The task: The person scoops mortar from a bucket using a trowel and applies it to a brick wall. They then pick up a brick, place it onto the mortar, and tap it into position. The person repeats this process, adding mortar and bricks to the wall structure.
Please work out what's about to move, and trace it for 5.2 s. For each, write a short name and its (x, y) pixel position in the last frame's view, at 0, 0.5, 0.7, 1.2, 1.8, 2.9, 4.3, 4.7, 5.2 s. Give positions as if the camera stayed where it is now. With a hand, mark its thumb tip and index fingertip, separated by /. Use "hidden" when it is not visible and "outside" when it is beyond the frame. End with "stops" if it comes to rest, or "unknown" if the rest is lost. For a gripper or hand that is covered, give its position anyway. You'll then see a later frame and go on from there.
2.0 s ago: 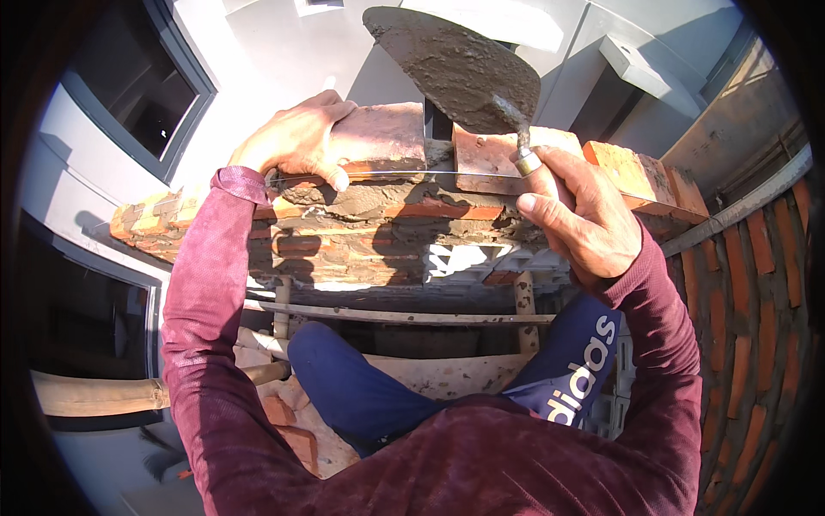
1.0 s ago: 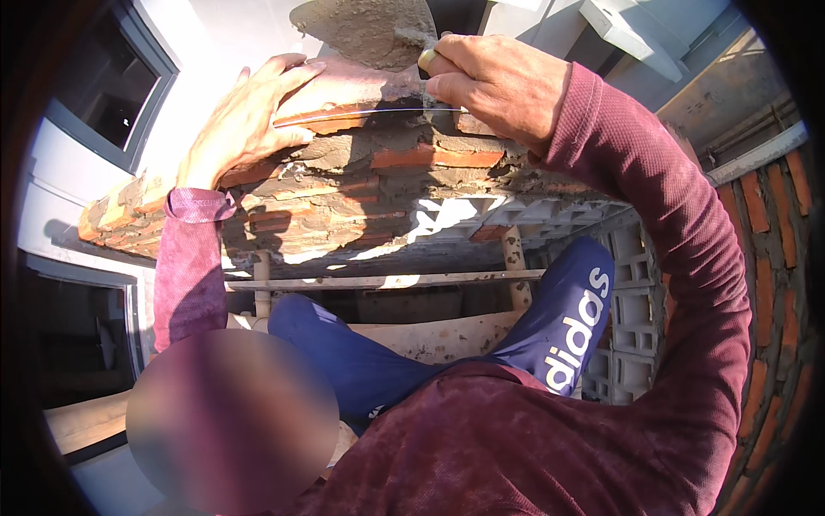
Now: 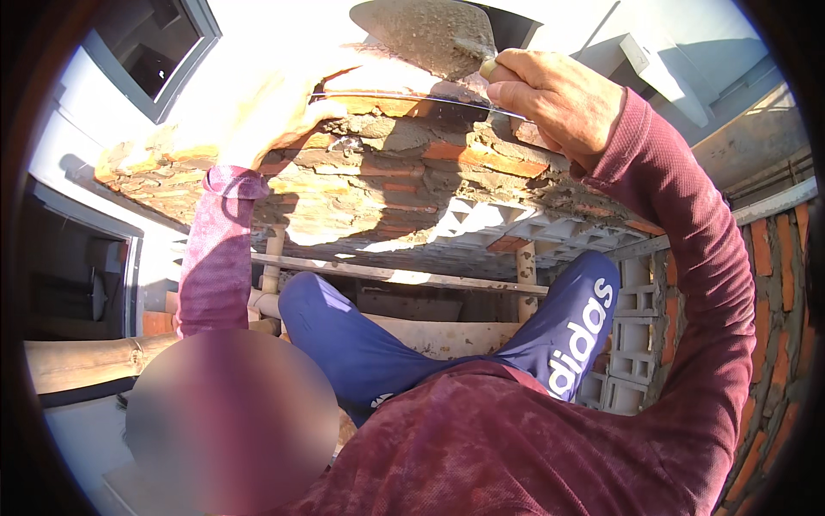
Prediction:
steel masonry trowel: (445, 43) (455, 40) (451, 9) (400, 40) (397, 39) (436, 45) (412, 184) (485, 209) (580, 90)
mortar-smeared red brick: (402, 88) (407, 84) (410, 81) (394, 92) (409, 89) (410, 88) (424, 80) (428, 59) (427, 64)
left hand: (337, 102)/(337, 60) (339, 105)/(335, 71) (336, 99)/(336, 63) (344, 95)/(337, 63) (345, 96)/(341, 63) (345, 97)/(341, 63) (360, 81)/(355, 66) (387, 70)/(402, 48) (479, 4)/(487, 58)
right hand: (522, 107)/(489, 86) (527, 105)/(507, 91) (524, 73)/(503, 50) (473, 80)/(464, 62) (470, 69)/(438, 52) (490, 80)/(496, 64) (476, 224)/(482, 218) (564, 245)/(565, 231) (653, 145)/(635, 111)

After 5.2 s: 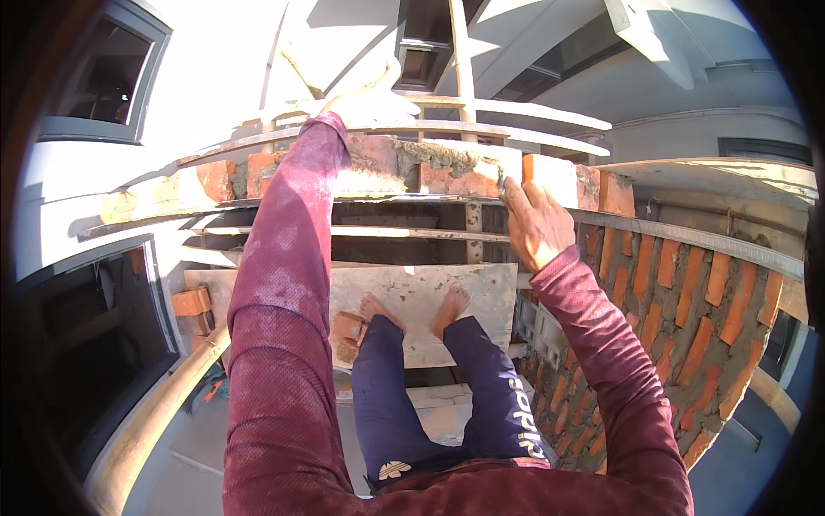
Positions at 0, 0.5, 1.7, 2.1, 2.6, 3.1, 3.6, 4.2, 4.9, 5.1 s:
steel masonry trowel: (467, 168) (458, 187) (403, 127) (408, 140) (509, 147) (406, 137) (424, 139) (388, 151) (378, 140) (375, 156)
left hand: (398, 68)/(412, 104) (410, 91)/(411, 120) (375, 189)/(319, 155) (367, 185)/(318, 155) (365, 186)/(318, 156) (363, 190)/(315, 158) (366, 187)/(319, 155) (368, 186)/(328, 157) (403, 232)/(361, 195) (374, 210)/(358, 187)
right hand: (519, 212)/(512, 183) (485, 248)/(487, 239) (429, 156)/(422, 121) (441, 174)/(441, 171) (547, 191)/(543, 180) (449, 179)/(442, 156) (479, 214)/(476, 171) (417, 226)/(422, 190) (415, 218)/(420, 180) (412, 219)/(415, 187)

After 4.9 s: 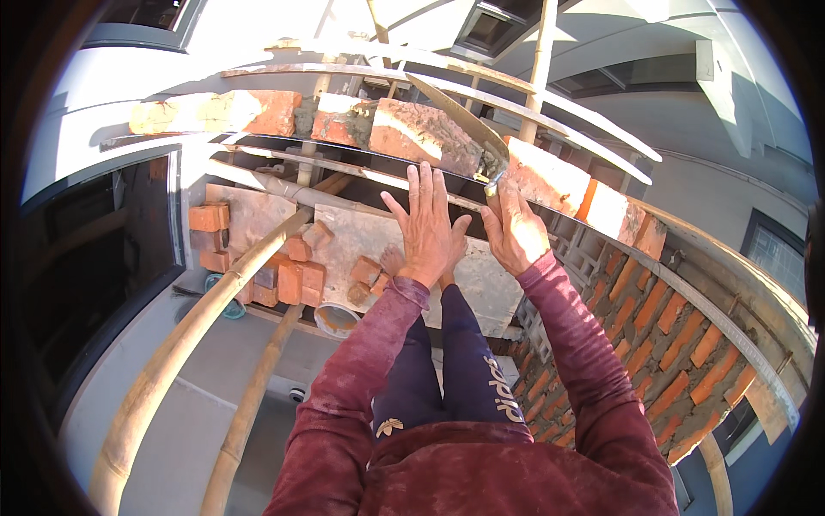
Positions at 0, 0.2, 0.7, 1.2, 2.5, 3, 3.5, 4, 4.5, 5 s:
steel masonry trowel: (472, 126) (459, 136) (474, 167) (558, 260) (531, 265) (535, 254) (520, 232) (467, 227) (483, 216) (445, 236)
left hand: (466, 217)/(437, 172) (444, 187)/(433, 160) (425, 222)/(418, 184) (330, 397)/(328, 378) (381, 415)/(383, 400) (418, 421)/(409, 411) (355, 443)/(366, 423) outside/(226, 513) outside outside/(158, 512)
right hand: (487, 212)/(501, 179) (479, 208)/(489, 179) (480, 227)/(479, 217) (541, 287)/(532, 290) (535, 296)/(538, 289) (548, 293)/(548, 283) (541, 269)/(537, 264) (483, 267)/(489, 260) (519, 247)/(516, 238) (483, 257)/(490, 250)

